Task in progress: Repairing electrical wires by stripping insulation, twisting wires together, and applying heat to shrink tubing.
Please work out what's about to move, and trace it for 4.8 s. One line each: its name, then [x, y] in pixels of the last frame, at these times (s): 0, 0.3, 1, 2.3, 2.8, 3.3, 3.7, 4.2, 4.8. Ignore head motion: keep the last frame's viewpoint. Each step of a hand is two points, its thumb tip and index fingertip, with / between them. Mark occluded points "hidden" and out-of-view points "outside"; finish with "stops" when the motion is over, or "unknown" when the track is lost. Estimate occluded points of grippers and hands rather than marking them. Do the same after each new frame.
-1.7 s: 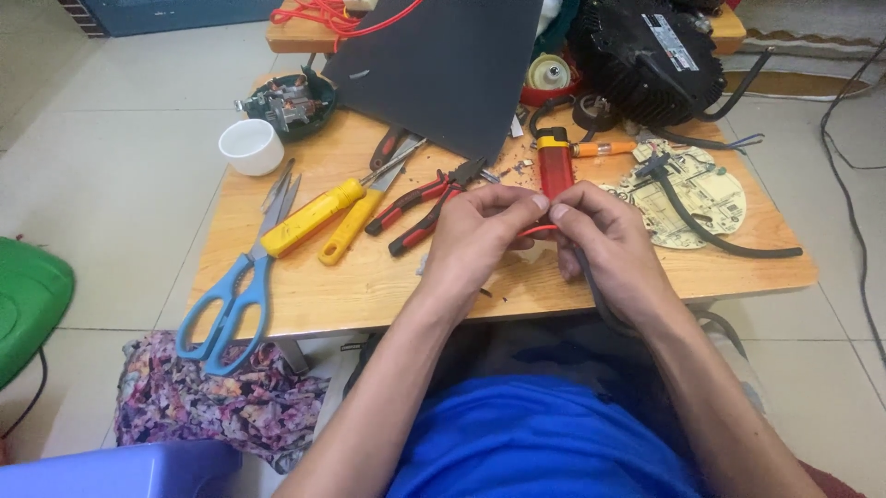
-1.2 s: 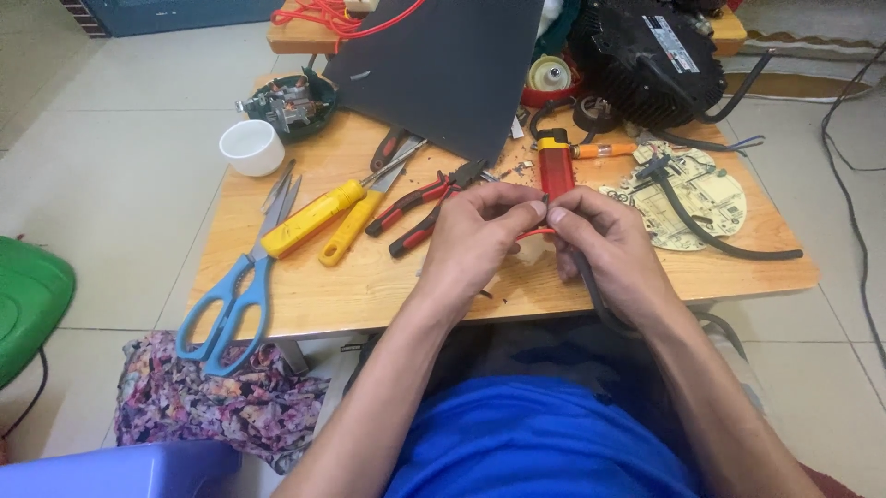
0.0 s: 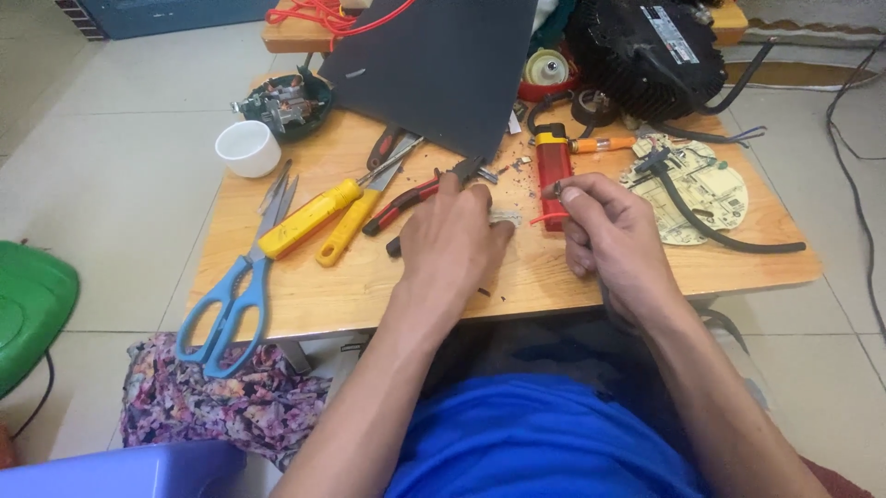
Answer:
black cable with red and blue wires: [604, 290] [604, 291] [602, 292] [600, 285] [601, 287] [594, 281] stops
small razor blade: [507, 219] [513, 219] [516, 174] [546, 180] [545, 181] [544, 187] [546, 185] [545, 180] [547, 177]
left hand: [501, 230]/[482, 211] [492, 225]/[482, 213] [511, 191]/[504, 184] [543, 195]/[538, 187] [548, 196]/[540, 192] [550, 204]/[541, 200] [550, 202]/[543, 197] [548, 197]/[544, 193] [550, 193]/[542, 189]

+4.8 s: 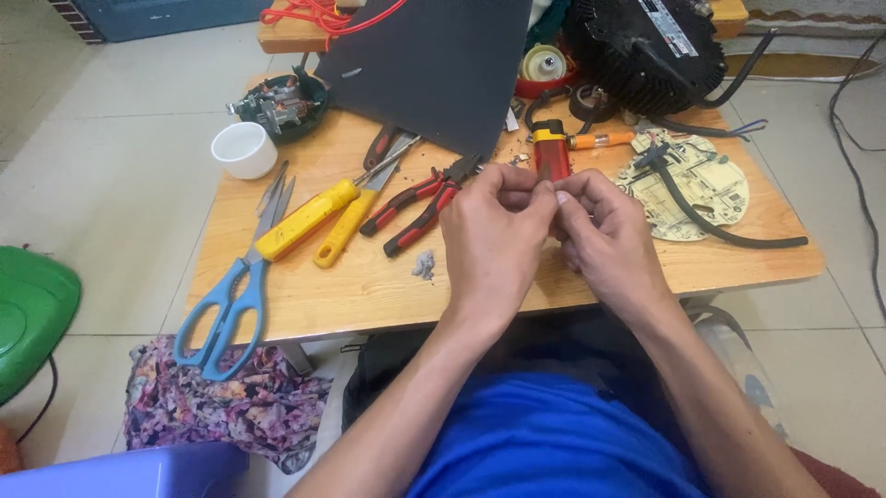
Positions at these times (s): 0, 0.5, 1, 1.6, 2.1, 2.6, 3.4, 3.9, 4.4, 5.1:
black cable with red and blue wires: [590, 274] [590, 273] [589, 273] [590, 272] [589, 272] [589, 273] [605, 284] [604, 285] [603, 286] [608, 282]
small razor blade: [544, 176] [546, 179] [544, 178] [543, 181] [544, 180] [545, 180] [514, 158] [509, 201] [506, 205] [501, 207]
left hand: [548, 191]/[541, 187] [546, 196]/[542, 192] [541, 194]/[538, 189] [542, 202]/[540, 196] [545, 197]/[541, 191] [544, 197]/[541, 191] [509, 170]/[502, 161] [506, 211]/[508, 201] [509, 211]/[499, 190] [572, 202]/[572, 195]
right hand: [558, 196]/[541, 196] [560, 198]/[542, 197] [561, 196]/[544, 195] [559, 193]/[543, 195] [560, 193]/[544, 196] [562, 194]/[543, 197] [574, 184]/[555, 191] [564, 187]/[548, 196] [550, 198]/[542, 196] [583, 175]/[572, 186]

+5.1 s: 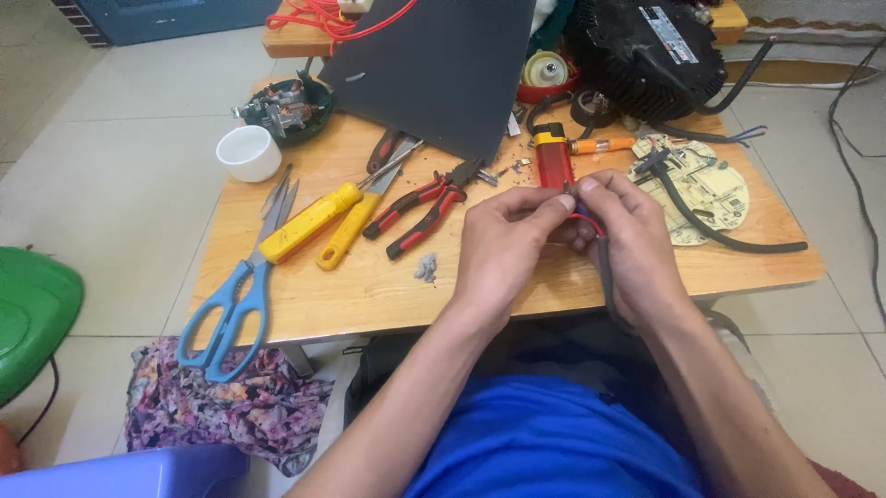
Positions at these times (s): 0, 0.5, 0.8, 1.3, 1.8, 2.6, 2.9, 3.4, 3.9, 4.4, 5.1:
black cable with red and blue wires: [608, 285] [622, 294] [624, 298] [627, 302] [632, 305] [614, 300] [605, 297] [603, 298] [588, 296] [578, 297] [574, 297]
left hand: [572, 206]/[572, 199] [590, 217]/[586, 216] [583, 218]/[579, 221] [586, 225]/[575, 229] [581, 229]/[574, 227] [549, 225]/[553, 223] [554, 217]/[554, 214] [553, 221]/[552, 216] [543, 209]/[550, 218] stops
right hand: [583, 179]/[571, 190] [581, 187]/[575, 206] [585, 191]/[574, 207] [593, 201]/[576, 220] [592, 202]/[574, 223] [559, 207]/[549, 217] [569, 195]/[550, 201] [570, 193]/[556, 202] [558, 196]/[546, 206] [556, 199]/[542, 213] [560, 198]/[551, 207]

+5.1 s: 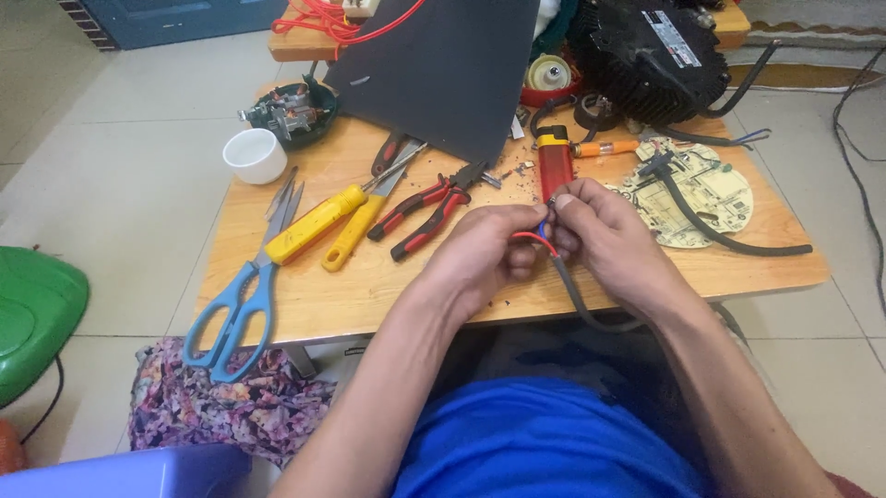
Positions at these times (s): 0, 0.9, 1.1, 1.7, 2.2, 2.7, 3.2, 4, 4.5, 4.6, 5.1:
black cable with red and blue wires: [576, 297] [593, 301] [598, 299] [605, 295] stops
small razor blade: [505, 214] [505, 214] [505, 214] [505, 214] [505, 214] [515, 212] [514, 184] [546, 199] stops
left hand: [547, 212]/[550, 223] [534, 225]/[539, 218] [548, 223]/[543, 213] [500, 206]/[493, 199] [499, 225]/[481, 209] [489, 211]/[495, 214] [508, 201]/[496, 180] [542, 213]/[546, 207] [548, 218]/[547, 211] [548, 218]/[547, 215] [555, 215]/[546, 216]

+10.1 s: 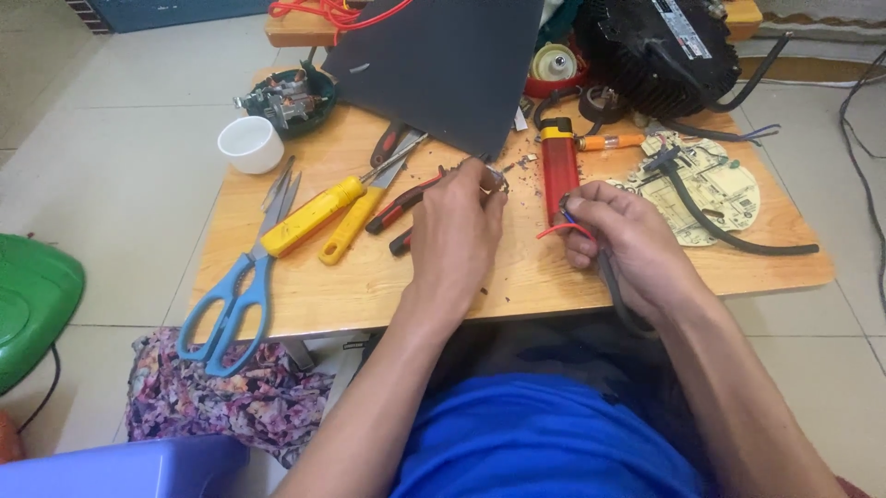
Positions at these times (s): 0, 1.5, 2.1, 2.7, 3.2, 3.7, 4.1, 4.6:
black cable with red and blue wires: [613, 288] [623, 300] [600, 294] [588, 278] [508, 310] [509, 318] stops
small razor blade: [494, 184] [497, 206] hidden hidden hidden hidden hidden hidden
left hand: [498, 200]/[494, 185] [587, 234]/[577, 229] [566, 214]/[566, 219] [555, 166]/[560, 184] [520, 174]/[525, 187] [529, 199]/[530, 202] [530, 206]/[536, 210] [518, 204]/[526, 207]
right hand: [571, 199]/[566, 201] [580, 208]/[574, 212] [572, 197]/[573, 192] [558, 160]/[555, 162] [527, 175]/[536, 171] [537, 194]/[546, 191] [540, 201]/[553, 195] [531, 193]/[534, 189]

